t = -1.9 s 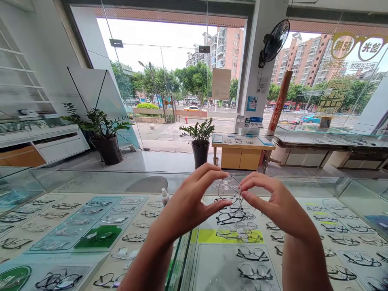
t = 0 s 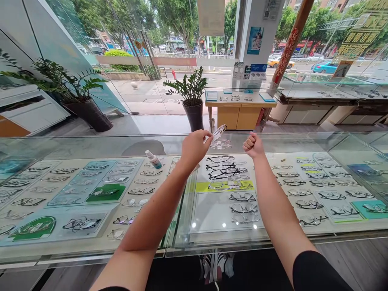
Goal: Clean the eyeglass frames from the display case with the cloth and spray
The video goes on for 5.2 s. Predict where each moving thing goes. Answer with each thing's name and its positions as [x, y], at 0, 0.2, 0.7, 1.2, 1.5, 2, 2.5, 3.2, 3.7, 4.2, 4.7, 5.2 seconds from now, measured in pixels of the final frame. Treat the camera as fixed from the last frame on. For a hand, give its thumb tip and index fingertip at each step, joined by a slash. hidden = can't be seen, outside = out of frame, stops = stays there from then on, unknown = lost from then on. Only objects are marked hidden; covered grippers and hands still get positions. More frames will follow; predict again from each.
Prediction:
clear thin-rimmed eyeglasses: [218, 133] [222, 143] stops
clear pinkish round eyeglasses: [221, 145] [221, 145] [221, 145] [221, 145] [224, 146] [196, 149] [190, 155] [193, 157] [211, 159] [213, 157] stops
left hand: [211, 138]/[212, 139] [213, 144]/[214, 145] [218, 149]/[218, 152] [219, 145]/[217, 146] [219, 145]/[219, 146] [198, 149]/[193, 154] [191, 154]/[184, 159] [194, 156]/[194, 157] [214, 164]/[211, 165] stops
right hand: [249, 130]/[256, 140] [247, 134]/[253, 144] [247, 134]/[252, 144] [252, 132]/[254, 143] [256, 130]/[254, 144] [251, 131]/[253, 144] [239, 137]/[247, 144] [241, 152]/[245, 154] [215, 164]/[218, 165] [215, 165]/[218, 167] stops

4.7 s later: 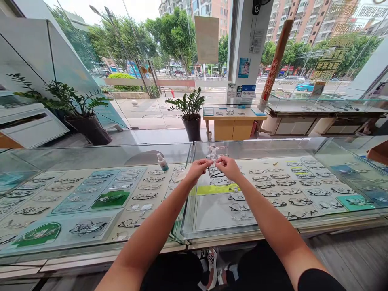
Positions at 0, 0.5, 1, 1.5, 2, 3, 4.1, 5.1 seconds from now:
clear pinkish round eyeglasses: [213, 155] [212, 155] [213, 155] [215, 155] [215, 154] [215, 153] [214, 154] [230, 143]
small spray bottle: [162, 162] [162, 162] [162, 162] [162, 162] [162, 162] [162, 162] [162, 162] [176, 153]
left hand: [215, 161]/[212, 165] [214, 160]/[212, 164] [214, 161]/[212, 164] [216, 165]/[216, 160] [215, 162]/[213, 162] [212, 159]/[210, 157] [207, 156]/[205, 152] [183, 149]/[180, 152]
right hand: [215, 164]/[218, 166] [213, 164]/[217, 166] [215, 164]/[218, 166] [218, 160]/[220, 163] [220, 162]/[222, 164] [220, 161]/[220, 149] [215, 161]/[214, 155] [226, 154]/[220, 152]

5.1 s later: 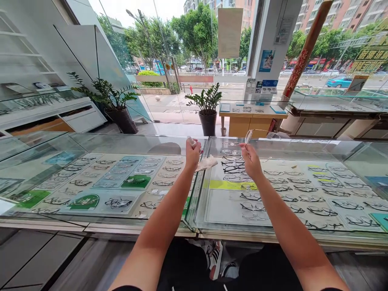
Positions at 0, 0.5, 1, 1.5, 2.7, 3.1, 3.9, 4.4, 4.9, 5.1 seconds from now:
clear pinkish round eyeglasses: [247, 138] [235, 150] [231, 152] [234, 145] [238, 143] [238, 143] [239, 144] [239, 143] [235, 145] [233, 150]
small spray bottle: [193, 144] [207, 152] [214, 156] [220, 159] [182, 151] stops
beige cleaning cloth: [207, 162] [207, 162] [207, 162] [207, 162] [207, 162] [207, 162] [208, 162] [212, 161] [230, 158] [220, 160]
left hand: [199, 141]/[196, 144] [202, 138]/[210, 157] [216, 145]/[215, 160] [225, 154]/[218, 166] [188, 149]/[179, 147] [214, 162]/[218, 157] [212, 166]/[208, 167] [216, 160]/[209, 162] [216, 146]/[213, 153] [215, 143]/[214, 150]
right hand: [242, 149]/[236, 147] [227, 156]/[222, 157] [224, 160]/[218, 162] [234, 150]/[228, 152] [238, 149]/[232, 149] [238, 148]/[232, 150] [238, 149]/[232, 150] [238, 148]/[233, 150] [235, 150]/[230, 153] [233, 151]/[227, 156]

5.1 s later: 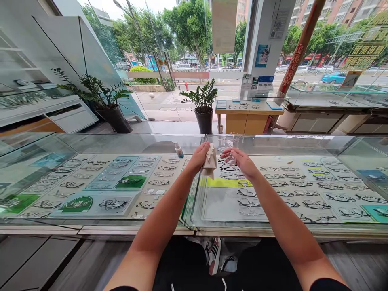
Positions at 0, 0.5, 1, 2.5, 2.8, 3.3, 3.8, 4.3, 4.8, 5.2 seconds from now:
clear pinkish round eyeglasses: [229, 148] [225, 148] [227, 151] [228, 155] stops
beige cleaning cloth: [210, 161] [218, 156] [221, 159] [217, 157] stops
left hand: [211, 141]/[210, 149] [215, 144]/[213, 149] [220, 150]/[220, 153] [224, 154]/[223, 156] [218, 148]/[222, 155] [220, 149]/[221, 157] [222, 153]/[225, 153] [219, 148]/[221, 155] [221, 150]/[222, 155] [224, 157]/[225, 154]
right hand: [229, 150]/[223, 154] [226, 154]/[220, 162] [224, 157]/[220, 166] [222, 160]/[221, 171] [223, 159]/[222, 170] [221, 161]/[220, 172] [226, 156]/[222, 169] [224, 160]/[221, 171] stops

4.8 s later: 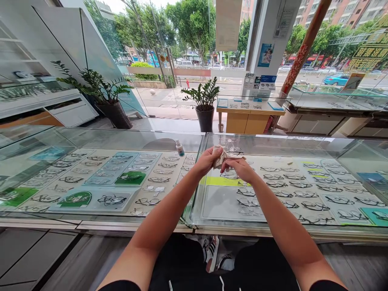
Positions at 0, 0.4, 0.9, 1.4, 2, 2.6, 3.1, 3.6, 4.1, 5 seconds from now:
clear pinkish round eyeglasses: [230, 155] [230, 154] [230, 154] [230, 153] [231, 153] [230, 153] [235, 143] [234, 142] stops
beige cleaning cloth: [219, 157] [219, 156] [219, 156] [220, 156] [221, 156] [221, 156] [223, 156] [230, 165] [229, 167] [228, 168]
left hand: [223, 149]/[223, 154] [225, 156]/[226, 154] [224, 157]/[226, 154] [223, 155]/[226, 153] [227, 156]/[227, 154] [225, 151]/[225, 154] [218, 141]/[224, 149] [228, 151]/[233, 164] [229, 156]/[233, 166] [230, 155]/[232, 163]
right hand: [225, 161]/[223, 172] [227, 160]/[224, 172] [228, 160]/[225, 172] [228, 159]/[225, 171] [229, 159]/[226, 171] [228, 159]/[225, 171] [241, 147]/[232, 156] [239, 147]/[230, 152] [235, 148]/[227, 154] [233, 149]/[225, 151]

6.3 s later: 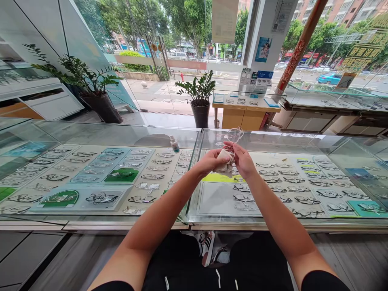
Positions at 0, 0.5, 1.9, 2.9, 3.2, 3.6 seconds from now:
left hand: [232, 158]/[232, 157] [233, 157]/[231, 158] [229, 148]/[227, 156] [229, 150]/[228, 153] [227, 150]/[228, 153] [232, 155]/[232, 152]
right hand: [233, 143]/[225, 143] [233, 143]/[225, 143] [231, 146]/[220, 144] [228, 146]/[223, 155] [232, 144]/[224, 145] [230, 146]/[222, 146]

